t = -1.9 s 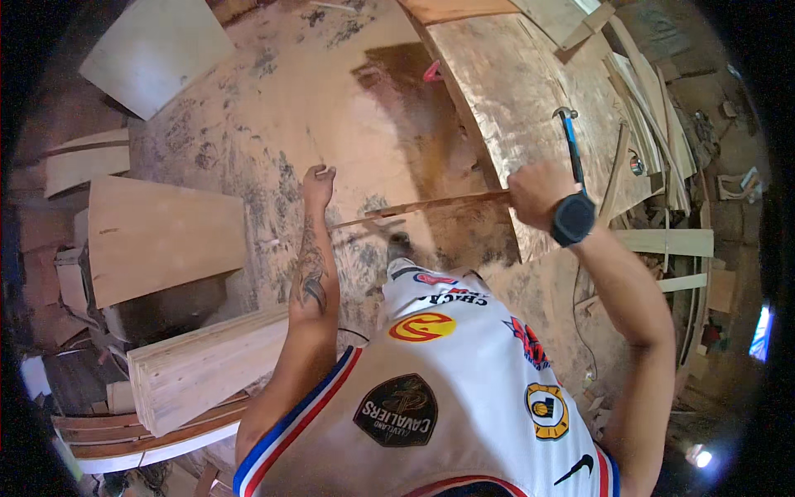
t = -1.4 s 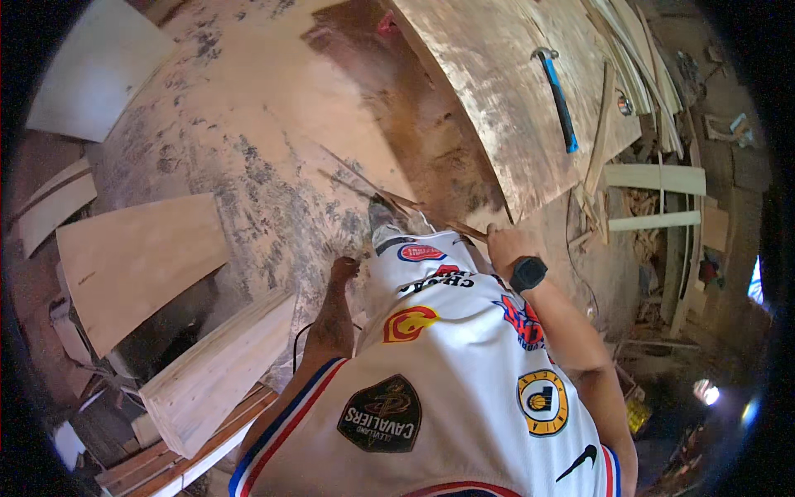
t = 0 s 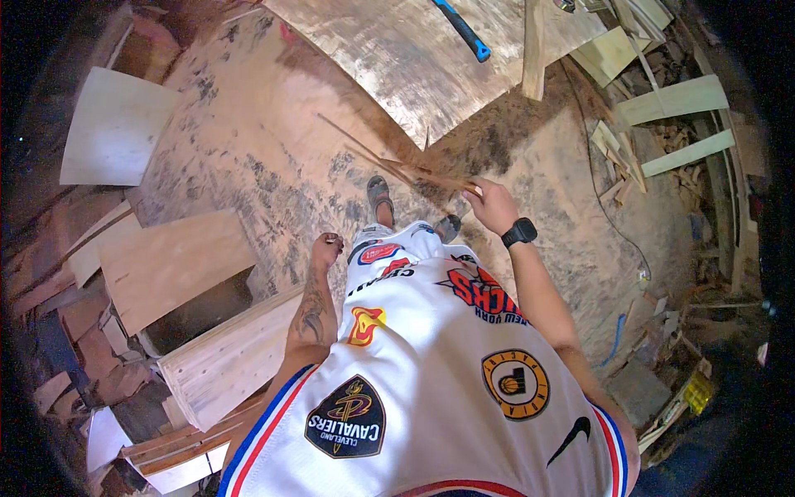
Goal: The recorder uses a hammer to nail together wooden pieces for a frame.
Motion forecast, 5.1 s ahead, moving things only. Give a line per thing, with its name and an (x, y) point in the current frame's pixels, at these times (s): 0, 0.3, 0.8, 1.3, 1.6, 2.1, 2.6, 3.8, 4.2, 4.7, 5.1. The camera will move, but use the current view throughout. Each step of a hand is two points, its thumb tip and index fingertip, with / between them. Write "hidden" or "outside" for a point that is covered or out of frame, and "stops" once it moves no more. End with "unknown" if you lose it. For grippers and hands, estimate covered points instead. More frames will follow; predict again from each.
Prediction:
long reddish-brown wooden plank: (432, 176) (428, 180) (424, 184) (423, 178) (423, 179) (422, 181) (435, 178) (443, 203) (429, 190) (446, 178) (460, 164)
pale pinkish wooden strip: (364, 148) (363, 155) (357, 159) (349, 153) (348, 153) (347, 155) (364, 145) (357, 142) (357, 135) (344, 141) (349, 140)
tan wooden strip: (534, 43) (534, 43) (534, 43) (534, 43) (534, 43) (534, 43) (534, 43) (503, 245) (400, 155) (375, 147) (375, 151)
left hand: (340, 237)/(337, 237) (347, 245)/(345, 243) (350, 243)/(346, 243) (347, 225)/(345, 224) (348, 219)/(346, 218) (348, 216)/(346, 216) (371, 199)/(366, 193) (437, 185)/(443, 191) (430, 188)/(439, 191) (398, 183)/(393, 173) (399, 161)/(397, 153)
right hand: (467, 194)/(472, 187) (463, 196)/(466, 187) (459, 199)/(463, 191) (465, 196)/(468, 186) (466, 195)/(469, 186) (466, 198)/(470, 189) (469, 197)/(473, 185) (520, 314)/(534, 309) (422, 182)/(424, 177) (412, 179)/(414, 173) (412, 177)/(416, 167)

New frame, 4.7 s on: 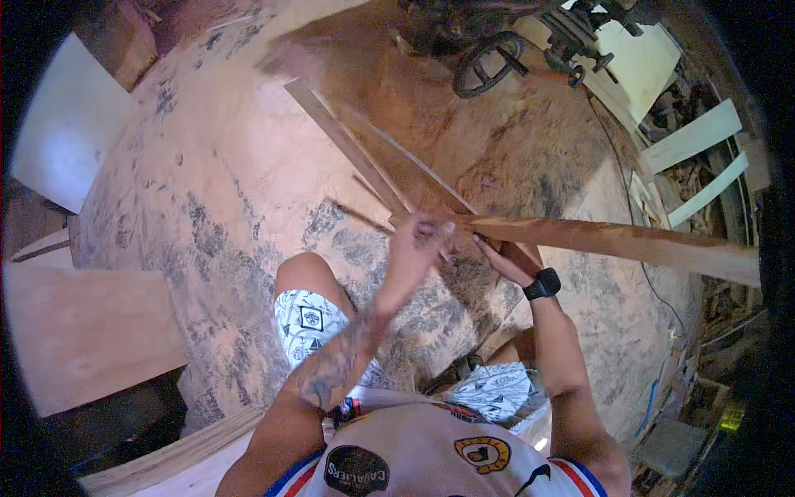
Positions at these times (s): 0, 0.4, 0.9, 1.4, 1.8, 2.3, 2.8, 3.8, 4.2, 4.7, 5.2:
long reddish-brown wooden plank: (553, 234) (566, 211) (573, 218) (572, 200) (573, 200) (573, 190) (578, 180) (561, 182) stops
tan wooden strip: (416, 168) (412, 179) (394, 164) (390, 169) (395, 172) (401, 174) (397, 167) (383, 167) (386, 173) stops
left hand: (462, 243)/(445, 225) (451, 205)/(436, 196) (431, 171)/(417, 170) (412, 160)/(404, 165) (413, 161)/(410, 169) (459, 212)/(445, 193) (459, 206)/(444, 186) (459, 210)/(450, 192) (461, 214)/(450, 199) stops
right hand: (479, 240)/(478, 230) (477, 236)/(480, 220) (463, 237)/(466, 222) (469, 228)/(477, 212) (473, 225)/(476, 215) (475, 218)/(479, 207) (493, 206)/(490, 203) (479, 215)/(486, 208) stops

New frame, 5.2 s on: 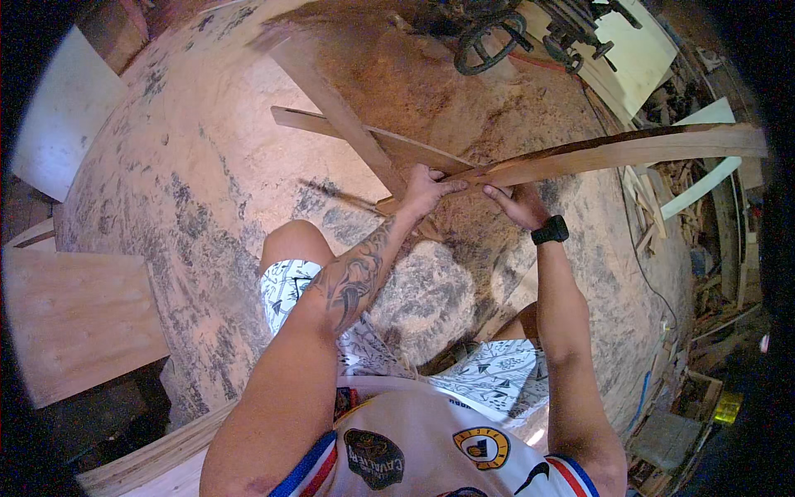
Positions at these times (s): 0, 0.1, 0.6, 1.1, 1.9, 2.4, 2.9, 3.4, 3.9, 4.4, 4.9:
long reddish-brown wooden plank: (565, 159) (565, 159) (567, 159) (568, 158) (569, 160) (569, 158) (580, 161) (577, 164) (566, 161) (567, 162) (586, 152)
left hand: (465, 185)/(456, 176) (466, 184)/(458, 178) (466, 182)/(459, 178) (464, 187)/(456, 178) (467, 187)/(453, 177) (464, 184)/(451, 174) (459, 187)/(451, 176) (459, 184)/(449, 169) (452, 186)/(437, 171) (458, 188)/(451, 173) (459, 182)/(458, 162)
right hand: (485, 188)/(491, 180) (486, 187)/(492, 180) (486, 187)/(492, 177) (484, 191)/(493, 175) (485, 193)/(494, 175) (484, 192)/(492, 172) (482, 196)/(490, 179) (483, 194)/(489, 179) (479, 191)/(483, 180) (520, 200)/(521, 182) (555, 191)/(548, 180)

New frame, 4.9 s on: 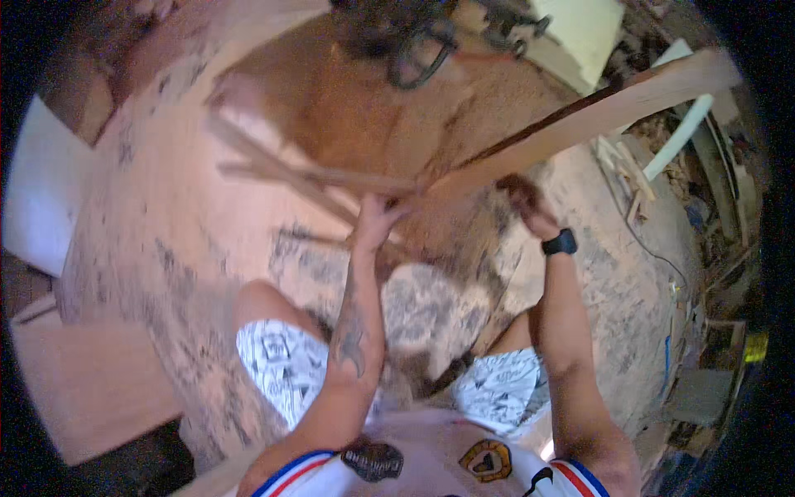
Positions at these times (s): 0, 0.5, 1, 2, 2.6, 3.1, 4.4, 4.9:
long reddish-brown wooden plank: (537, 143) (547, 126) (538, 130) (526, 149) (526, 147) (534, 145) (535, 154) (534, 154)
pale pinkish wooden strip: (296, 181) (300, 200) (306, 198) (296, 181) (293, 182) (292, 179) (312, 173) (310, 179)
tan wooden strip: (342, 179) (330, 194) (343, 193) (335, 185) (343, 186) (335, 183) (352, 180) (346, 182)
left hand: (412, 208)/(408, 187) (401, 217)/(396, 199) (406, 219)/(401, 202) (414, 210)/(409, 199) (413, 212)/(407, 196) (396, 207)/(396, 198) (419, 207)/(405, 203) (423, 209)/(399, 204)
right hand: (512, 192)/(503, 182) (510, 183)/(510, 174) (688, 184)/(686, 169) (538, 222)/(538, 219) (502, 233)/(506, 220) (402, 204)/(403, 174) (441, 245)/(448, 226) (455, 217)/(457, 189)

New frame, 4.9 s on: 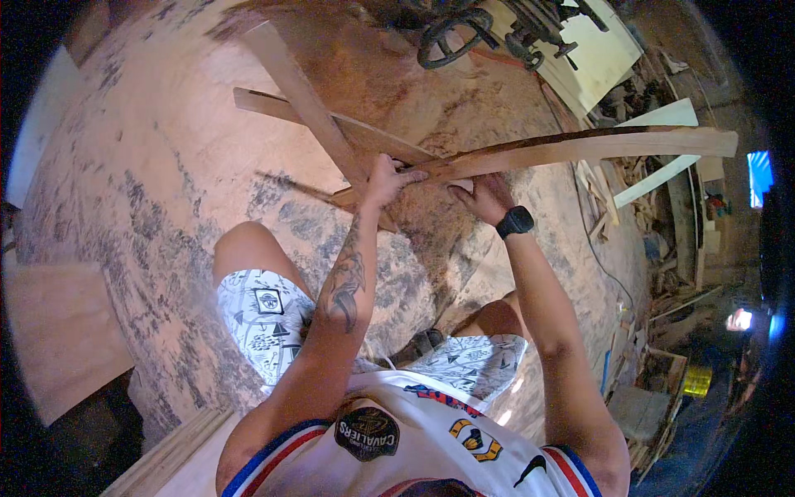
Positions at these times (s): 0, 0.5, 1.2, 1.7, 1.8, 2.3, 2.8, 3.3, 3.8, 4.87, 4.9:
long reddish-brown wooden plank: (540, 150) (536, 147) (527, 135) (568, 172) (599, 166) hidden hidden hidden hidden hidden hidden
pale pinkish wooden strip: (319, 121) (319, 118) (285, 115) (309, 153) (302, 160) hidden hidden hidden hidden outside outside
tan wooden strip: (355, 132) (357, 132) (340, 134) (475, 163) (491, 196) (554, 396) (568, 329) (605, 289) (594, 259) (725, 85) hidden
left hand: (427, 174)/(402, 165) (422, 174)/(393, 165) (415, 173)/(400, 151) (446, 198)/(444, 171) (476, 209)/(475, 179) unknown
right hand: (455, 189)/(462, 164) (454, 187)/(454, 170) (452, 173)/(448, 159) (542, 219)/(540, 212) (556, 264)/(555, 257) (555, 422)/(558, 416) (558, 443)/(559, 439) (579, 398)/(579, 401) (586, 346)/(586, 352) (749, 196)/(734, 190) (753, 191)/(738, 183)

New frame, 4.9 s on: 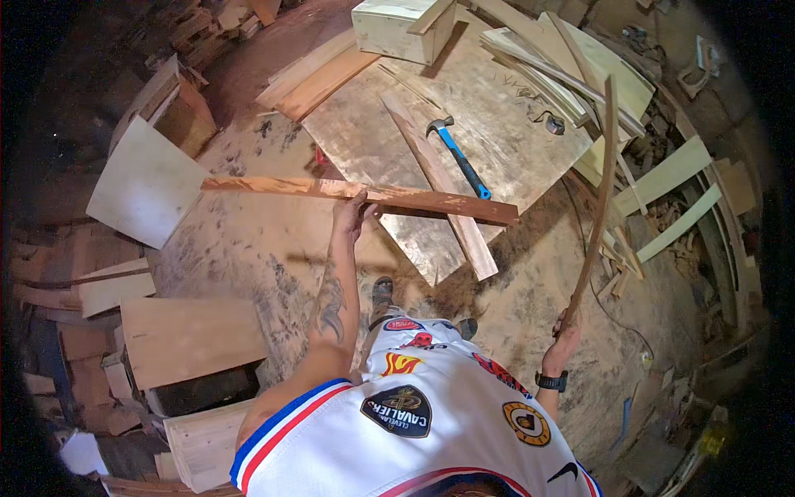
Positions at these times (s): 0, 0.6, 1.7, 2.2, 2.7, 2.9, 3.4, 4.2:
long reddish-brown wooden plank: (360, 194) (359, 206) (356, 208) (355, 206) (356, 206) (358, 205) (368, 210) (377, 214)
tan wooden strip: (604, 201) (443, 176) (393, 172) (396, 169) (395, 167) (396, 166) (400, 169) (403, 174)
left hand: (364, 189)/(365, 189) (369, 207)/(373, 218) (367, 214)/(379, 223) (366, 212)/(379, 220) (364, 210)/(379, 219) (367, 211)/(381, 220) (349, 218)/(372, 231) (363, 247)/(367, 251)
right hand: (567, 318)/(567, 307) (437, 256)/(448, 251) (375, 231)/(387, 227) (379, 228)/(384, 227) (378, 223)/(382, 218) (378, 222)/(383, 219) (399, 242)/(402, 241) (424, 255)/(426, 256)

